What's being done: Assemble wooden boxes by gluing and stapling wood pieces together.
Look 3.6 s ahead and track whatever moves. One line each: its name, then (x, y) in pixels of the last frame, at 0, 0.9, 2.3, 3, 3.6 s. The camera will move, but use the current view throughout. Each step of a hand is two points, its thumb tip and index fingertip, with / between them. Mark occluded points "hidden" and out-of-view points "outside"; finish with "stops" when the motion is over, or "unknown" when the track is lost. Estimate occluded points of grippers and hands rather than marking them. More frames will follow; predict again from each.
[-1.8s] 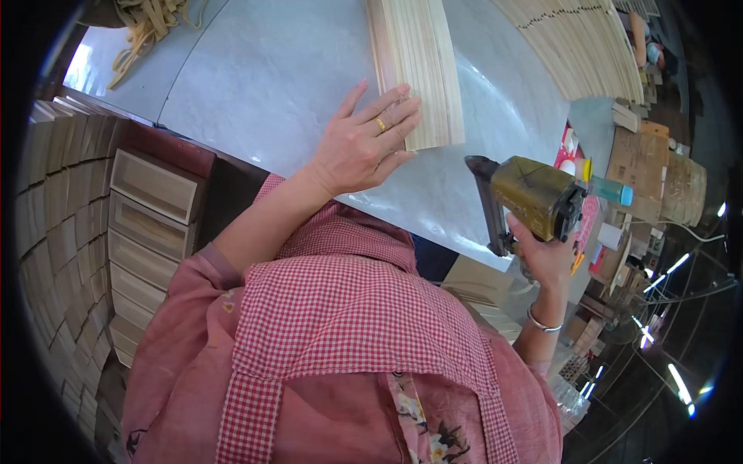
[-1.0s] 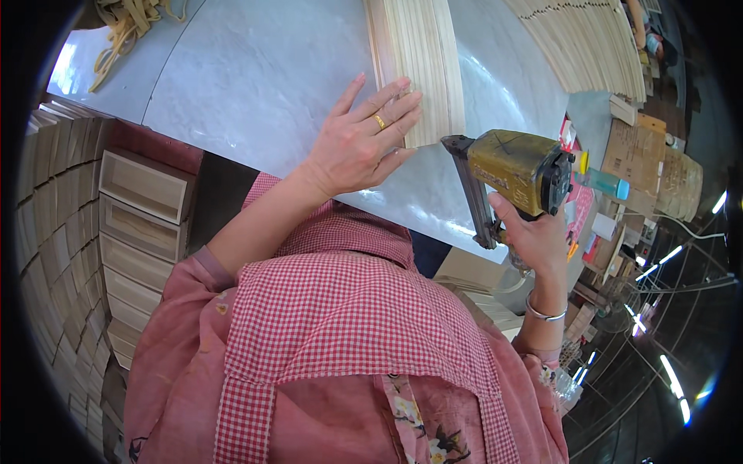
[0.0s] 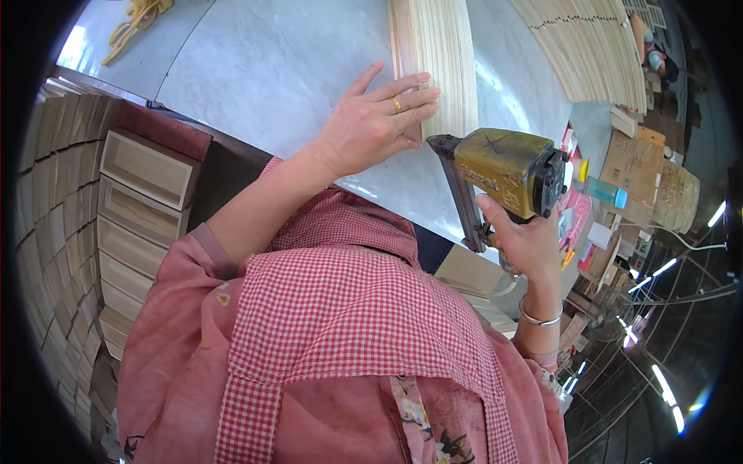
rectangular wooden box: (434, 58) (423, 52) (424, 67) (465, 102) (459, 97)
yellow and black pneumatic staple gun: (503, 172) (519, 226) (544, 195) (536, 173) (546, 175)
left hand: (410, 138)/(433, 110) (428, 105)/(473, 86) (356, 43)/outside (403, 100)/(436, 53) (386, 108)/(436, 54)
right hand: (481, 199)/(498, 186) (502, 247)/(510, 237) (528, 212)/(530, 211) (520, 193)/(523, 191) (522, 196)/(529, 193)

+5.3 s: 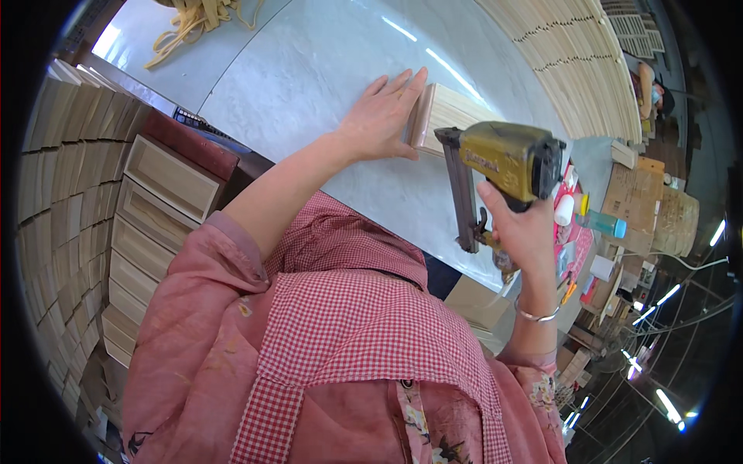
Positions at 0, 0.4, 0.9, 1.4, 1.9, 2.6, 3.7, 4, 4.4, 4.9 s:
rectangular wooden box: (467, 122) (462, 121) (456, 119) (473, 131) (470, 135) (479, 125) (480, 126) (468, 111) (445, 136) (403, 175)
yellow and black pneumatic staple gun: (505, 160) (504, 149) (502, 136) (561, 240) (540, 249) (537, 259) stops

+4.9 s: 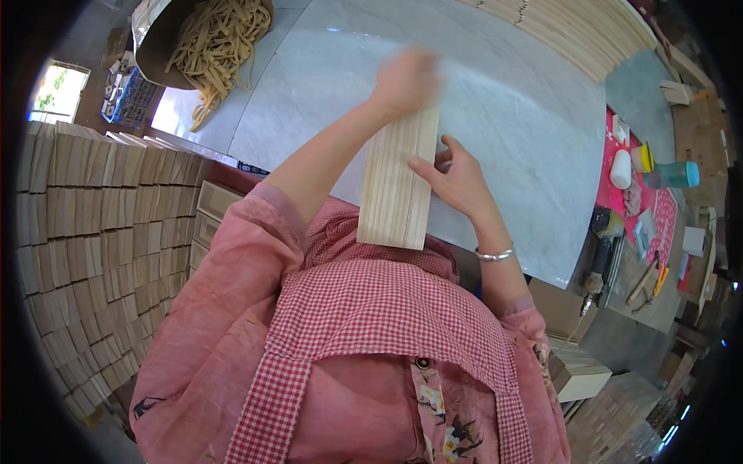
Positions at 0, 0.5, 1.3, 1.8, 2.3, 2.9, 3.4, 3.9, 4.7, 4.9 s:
rectangular wooden box: (401, 168) (383, 166) (545, 114) (393, 69) (457, 64) (429, 35) (441, 30) stops
wooden-handled hammer: (642, 282) (642, 282) (642, 282) (639, 282) (673, 250) (562, 73) (543, 77) (569, 56) (586, 45) (531, 78)
left hand: (436, 83)/(432, 67) (392, 75)/(380, 68) (461, 116)/(482, 60) (394, 122)/(385, 84) (451, 106)/(423, 65) (432, 69)/(393, 51) (444, 75)/(405, 56) stops
right hand: (414, 164)/(442, 145) (399, 156)/(417, 133) (606, 134)/(625, 114) (618, 270)/(616, 274) (658, 259)/(654, 260) (595, 162)/(600, 104) (590, 165)/(593, 101) (598, 155)/(612, 89) (586, 158)/(591, 95) (586, 158)/(592, 93)

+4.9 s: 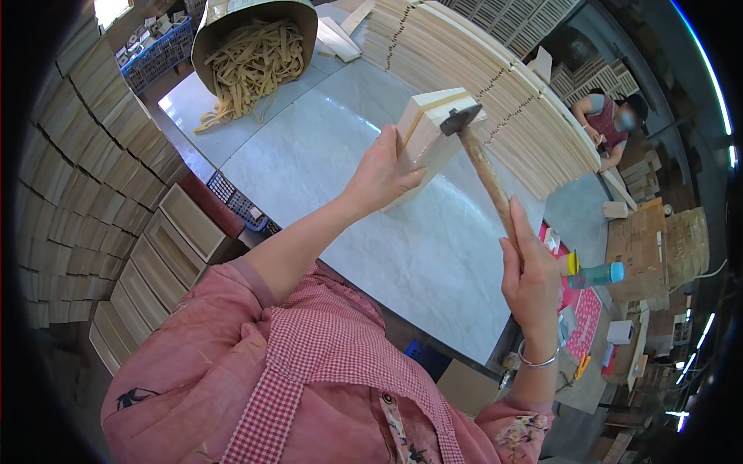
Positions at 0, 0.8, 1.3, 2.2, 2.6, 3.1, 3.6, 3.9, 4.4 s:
rectangular wooden box: (432, 142) (411, 138) (366, 166) (389, 176) (389, 173) (388, 175) stops
wooden-handled hammer: (490, 180) (545, 206) (567, 366) (555, 360) stops
left hand: (420, 173)/(400, 146) (395, 164)/(389, 139) (359, 132)/(351, 135) (358, 196)/(352, 199) (364, 213)/(360, 219) (363, 219)/(359, 225) (363, 215)/(359, 223) (363, 216)/(359, 223) (363, 134)/(364, 147)
right hand: (514, 242)/(525, 198) (514, 258)/(527, 239) (558, 367)/(557, 374) (428, 213)/(422, 216) (408, 209)/(407, 222) (409, 212)/(410, 228) (407, 213)/(411, 230) (409, 213)/(412, 229) (411, 218)/(411, 209)

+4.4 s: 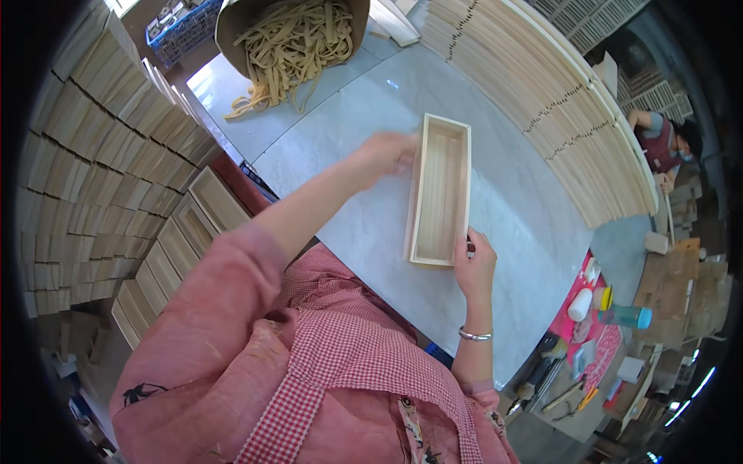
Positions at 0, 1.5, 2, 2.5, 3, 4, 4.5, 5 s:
rectangular wooden box: (440, 191) (159, 269) (152, 298) (154, 299) (164, 293) hidden hidden hidden
long grooved wooden strip: hidden hidden hidden hidden hidden (575, 80) (565, 66) (575, 81)
left hand: (419, 139)/(419, 152) (160, 291)/(151, 279) (169, 309)/(164, 309) (179, 310)/(178, 311) (167, 304)/(161, 299) (325, 167)/(326, 158) (306, 186)/(308, 174) (408, 152)/(409, 140)
right hand: (459, 239)/(461, 227) (304, 270)/(298, 247) (297, 276)/(293, 257) (306, 282)/(305, 263) (309, 273)/(305, 254) (651, 199)/(657, 206) (616, 150)/(624, 132) (619, 176)/(635, 156)

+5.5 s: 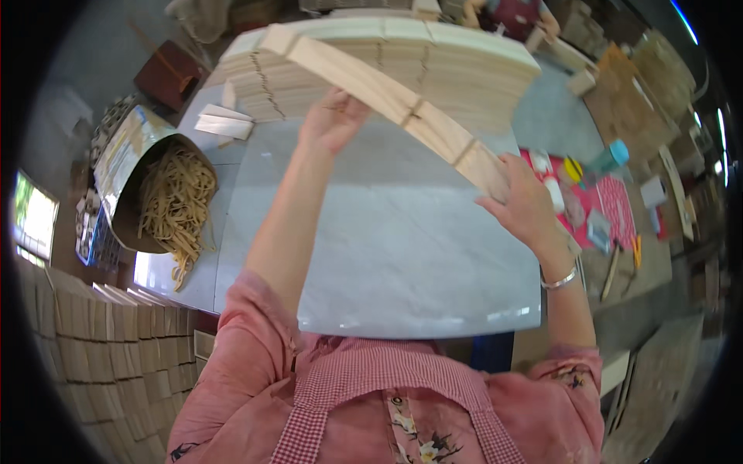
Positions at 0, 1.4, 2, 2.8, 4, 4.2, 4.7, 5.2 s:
long grooved wooden strip: (416, 114) (376, 266) (372, 265) (361, 260) (388, 248) (399, 234) (391, 216) (394, 213)
left hand: (340, 93)/(349, 84) (260, 252)/(267, 250) (257, 254)/(265, 250) (263, 256)/(271, 251) (346, 266)/(347, 241) (358, 251)/(361, 225) (356, 238)/(363, 209) (362, 238)/(365, 206)
right hand: (487, 198)/(501, 159) (460, 303)/(467, 283) (458, 302)/(469, 279) (420, 310)/(426, 283) (454, 267)/(453, 242) (459, 264)/(464, 236) (450, 254)/(462, 228) (450, 254)/(462, 228)

